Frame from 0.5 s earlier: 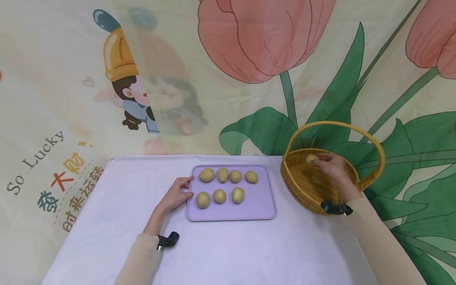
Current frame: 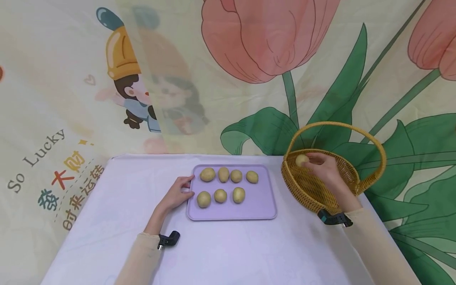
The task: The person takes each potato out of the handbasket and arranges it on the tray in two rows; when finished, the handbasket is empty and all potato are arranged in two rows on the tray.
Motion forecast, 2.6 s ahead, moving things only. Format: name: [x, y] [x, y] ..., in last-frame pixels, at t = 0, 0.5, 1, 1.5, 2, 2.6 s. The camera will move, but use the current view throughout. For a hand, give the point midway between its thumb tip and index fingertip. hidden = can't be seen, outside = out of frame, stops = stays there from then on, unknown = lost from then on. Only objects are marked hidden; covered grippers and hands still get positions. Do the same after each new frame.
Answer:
small yellow potato: [302, 161] [292, 166] [276, 174] [263, 183] [255, 191] [252, 194]
right hand: [303, 158] [294, 164] [277, 172] [263, 183] [254, 190] [251, 194]

